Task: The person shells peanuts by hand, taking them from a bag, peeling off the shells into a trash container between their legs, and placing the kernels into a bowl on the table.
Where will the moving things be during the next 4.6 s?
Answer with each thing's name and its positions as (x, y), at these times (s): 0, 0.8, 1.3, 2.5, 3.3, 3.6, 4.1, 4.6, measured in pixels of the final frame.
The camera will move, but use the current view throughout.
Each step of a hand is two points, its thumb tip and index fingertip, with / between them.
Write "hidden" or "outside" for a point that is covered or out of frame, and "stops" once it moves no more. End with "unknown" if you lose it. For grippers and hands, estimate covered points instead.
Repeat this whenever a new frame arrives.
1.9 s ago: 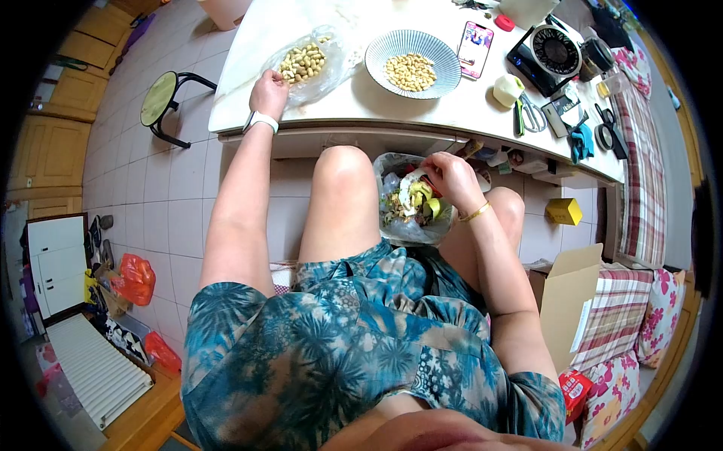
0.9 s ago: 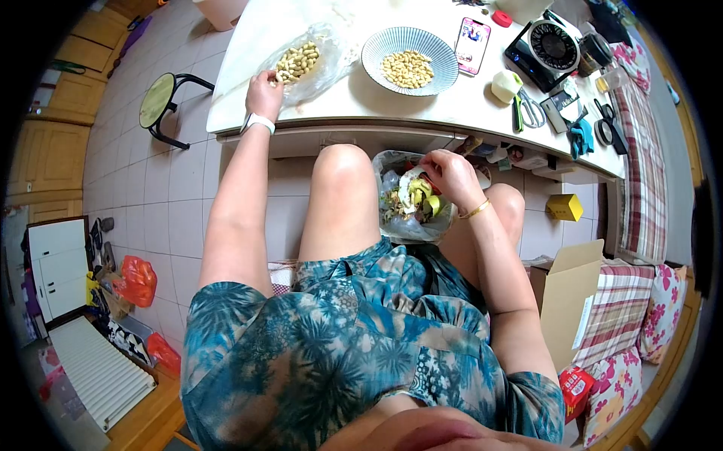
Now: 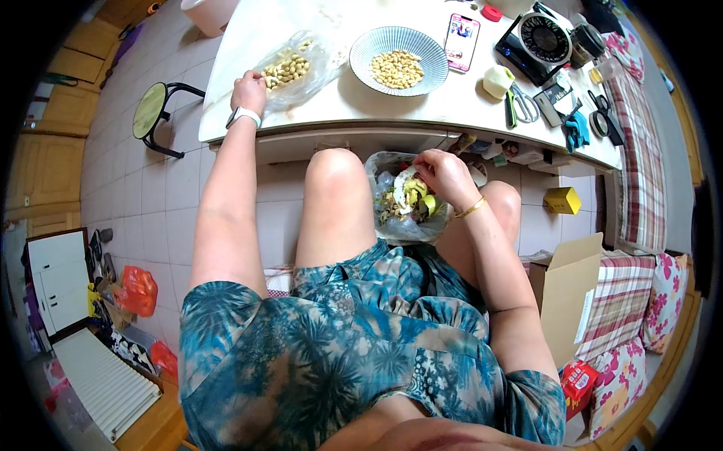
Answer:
peanut: hidden (292, 85) (423, 158) (429, 150) (426, 146) stops
left hand: (260, 78)/(256, 76) (291, 89)/(289, 83) (425, 156)/(421, 155) (429, 152)/(431, 146) (426, 145)/(422, 131) (426, 143)/(428, 138) (416, 136)/(420, 129) (422, 141)/(429, 136)
right hand: (421, 168)/(421, 163) (421, 162)/(420, 154) (426, 164)/(430, 155) (427, 156)/(433, 150) stops

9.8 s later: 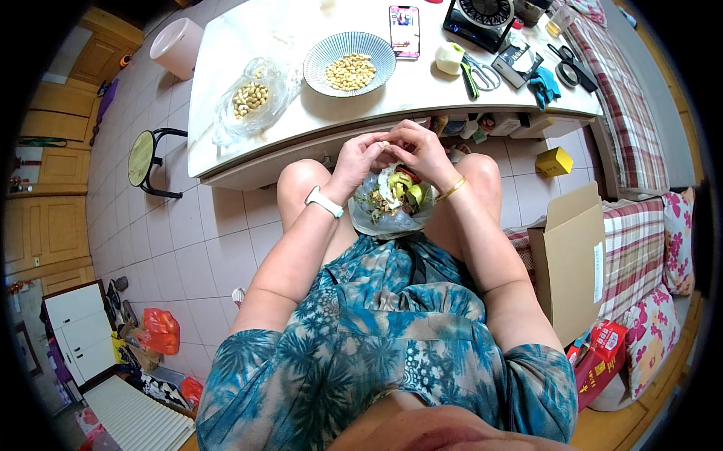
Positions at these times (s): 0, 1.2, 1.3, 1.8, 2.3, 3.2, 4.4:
left hand: (382, 144)/(395, 138) (380, 141)/(384, 130) (380, 140)/(384, 129) (381, 140)/(383, 128) (382, 139)/(390, 132) stops

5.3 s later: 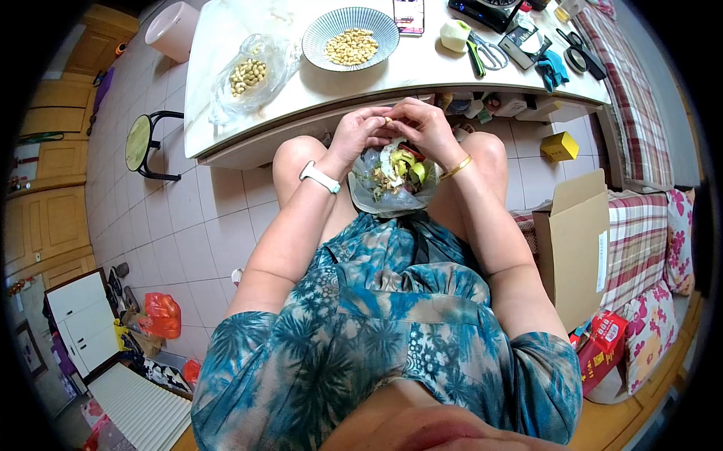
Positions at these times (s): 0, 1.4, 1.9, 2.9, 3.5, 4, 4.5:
right hand: (393, 124)/(392, 116) (388, 127)/(391, 120) (401, 113)/(406, 108) (387, 130)/(386, 125) (387, 129)/(386, 123) (394, 114)/(397, 109) (406, 134)/(408, 136)

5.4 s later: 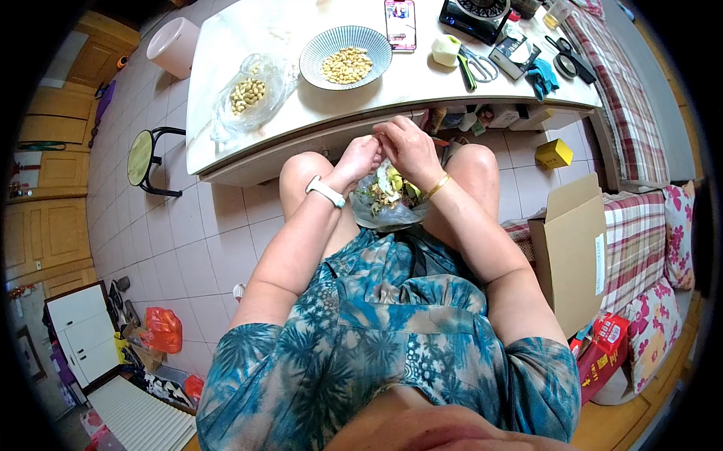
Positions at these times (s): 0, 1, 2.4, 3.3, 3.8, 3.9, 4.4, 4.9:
left hand: (380, 136)/(382, 150) (375, 126)/(385, 152) (370, 141)/(378, 136) (372, 127)/(383, 141) (375, 127)/(388, 144) (376, 127)/(389, 144) (377, 128)/(389, 147) (385, 154)/(393, 145)
right hand: (385, 139)/(382, 131) (382, 153)/(384, 147) (392, 143)/(395, 142) (382, 152)/(383, 147) (382, 156)/(382, 151) (383, 157)/(383, 151) (385, 153)/(385, 147) (370, 81)/(372, 76)

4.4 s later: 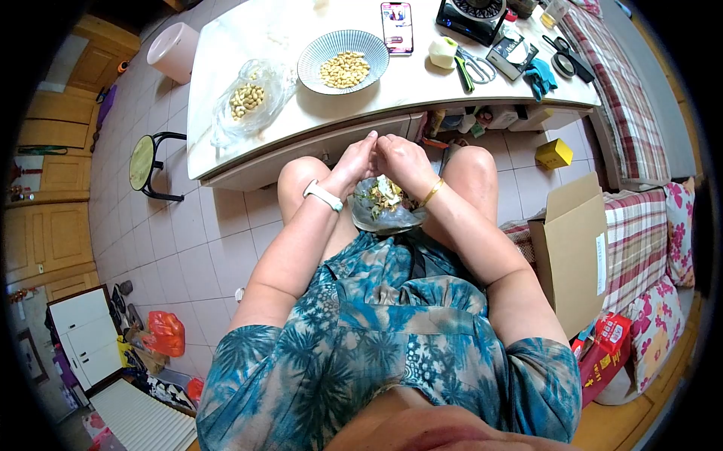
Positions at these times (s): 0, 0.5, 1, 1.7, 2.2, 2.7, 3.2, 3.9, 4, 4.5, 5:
left hand: (375, 132)/(387, 150) (383, 157)/(391, 148) (386, 154)/(395, 148) (379, 152)/(392, 158) (379, 147)/(389, 159) (378, 150)/(389, 155) (383, 155)/(392, 157) (380, 156)/(388, 157) (381, 156)/(388, 157) (381, 147)/(384, 158) (381, 143)/(382, 158)
right hand: (383, 156)/(384, 151) (367, 85)/(368, 80) (378, 122)/(375, 116) (383, 162)/(384, 158) (384, 159)/(386, 154) (384, 161)/(382, 157) (384, 156)/(385, 155) (400, 158)/(399, 157) (399, 162)/(399, 161) (385, 156)/(390, 152) (382, 152)/(388, 147)

